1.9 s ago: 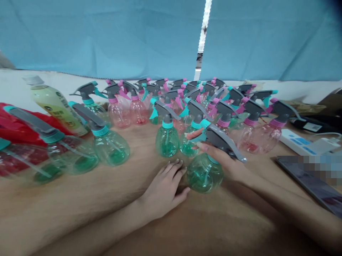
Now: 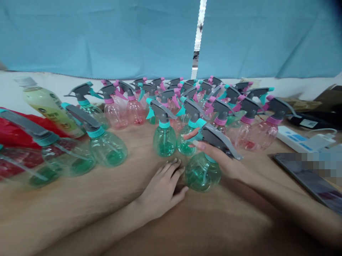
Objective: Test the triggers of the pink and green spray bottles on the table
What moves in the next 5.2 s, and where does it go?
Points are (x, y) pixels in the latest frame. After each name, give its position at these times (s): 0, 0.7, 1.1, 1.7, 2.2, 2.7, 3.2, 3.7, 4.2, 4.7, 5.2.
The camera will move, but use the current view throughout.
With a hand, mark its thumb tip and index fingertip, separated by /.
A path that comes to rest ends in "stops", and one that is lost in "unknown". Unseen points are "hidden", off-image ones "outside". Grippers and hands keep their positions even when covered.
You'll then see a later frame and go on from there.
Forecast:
right hand: (196, 144)/(190, 141) (196, 145)/(190, 140) (196, 144)/(191, 140) (196, 145)/(190, 140) (196, 145)/(190, 139) (196, 144)/(196, 149) (197, 143)/(198, 150) (197, 147)/(196, 143) stops

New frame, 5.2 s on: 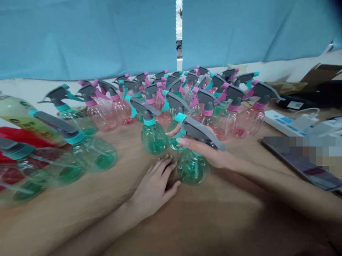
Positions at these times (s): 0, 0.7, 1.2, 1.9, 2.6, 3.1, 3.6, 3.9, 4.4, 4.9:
right hand: (179, 144)/(176, 138) (179, 144)/(176, 139) (179, 142)/(179, 141) (179, 142)/(178, 143) (180, 143)/(176, 139) (180, 143)/(177, 139) (180, 144)/(177, 138) (180, 144)/(176, 139) (180, 144)/(177, 138) (179, 141)/(181, 144)

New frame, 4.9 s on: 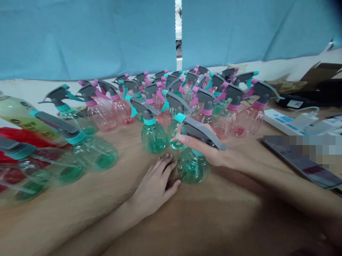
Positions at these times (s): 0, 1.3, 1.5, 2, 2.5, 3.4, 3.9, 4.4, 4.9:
green spray bottle with grey and teal trigger head: (194, 156) (197, 158) (196, 159) (170, 163) (122, 152) (122, 138) stops
green spray bottle with grey and teal trigger head: (152, 130) (152, 130) (152, 130) (152, 130) (152, 130) (152, 130) (151, 133) (153, 140) (168, 174)
left hand: (179, 181)/(177, 165) (177, 178)/(176, 162) (177, 178)/(176, 163) (151, 197)/(151, 175) (123, 208)/(125, 187) (131, 203)/(135, 183) (140, 195)/(143, 175) (140, 193)/(141, 175) (170, 206)/(156, 165)
right hand: (179, 140)/(181, 143) (181, 160)/(179, 125) (191, 178)/(187, 138) (165, 184)/(171, 158) (112, 165)/(120, 134) (147, 144)/(150, 131) (141, 134)/(152, 118) (139, 146)/(156, 131) (156, 202)/(168, 175)

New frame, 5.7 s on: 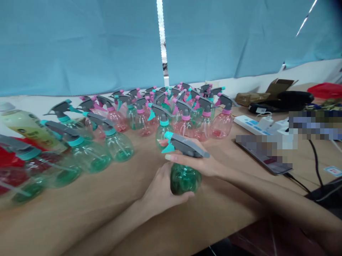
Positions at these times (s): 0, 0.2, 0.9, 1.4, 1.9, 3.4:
green spray bottle with grey and teal trigger head: (185, 168) (185, 166) (176, 149) (175, 146) (175, 146) (178, 147)
left hand: (192, 192)/(183, 157) (191, 190)/(183, 156) (166, 181)/(164, 160) (166, 181)/(165, 163) stops
right hand: (167, 161)/(165, 152) (169, 158)/(164, 148) (165, 140)/(163, 139) (169, 134)/(170, 139) (169, 132)/(174, 140) (169, 139)/(165, 137)

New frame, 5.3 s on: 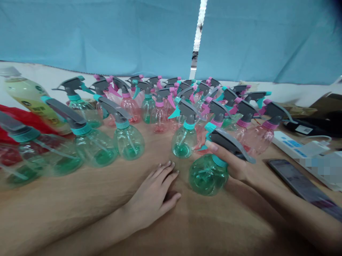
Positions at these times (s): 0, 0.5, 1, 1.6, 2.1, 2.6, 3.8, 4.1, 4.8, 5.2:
right hand: (205, 145)/(203, 153) (203, 149)/(194, 146) (200, 148)/(191, 143) (201, 147)/(195, 143) (201, 147)/(194, 135) (201, 148)/(194, 141) (204, 148)/(198, 142) stops

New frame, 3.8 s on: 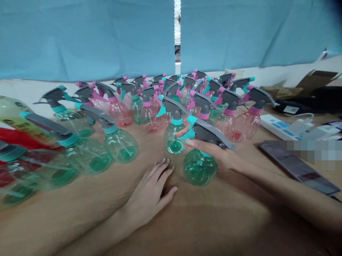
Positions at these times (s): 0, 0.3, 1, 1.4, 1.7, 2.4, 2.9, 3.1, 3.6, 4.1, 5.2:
right hand: (189, 143)/(183, 138) (188, 144)/(183, 136) (189, 145)/(183, 137) (189, 145)/(183, 136) (189, 145)/(183, 135) (188, 144)/(183, 138) (188, 141)/(197, 148) (188, 138)/(198, 148) (190, 143)/(184, 138) stops

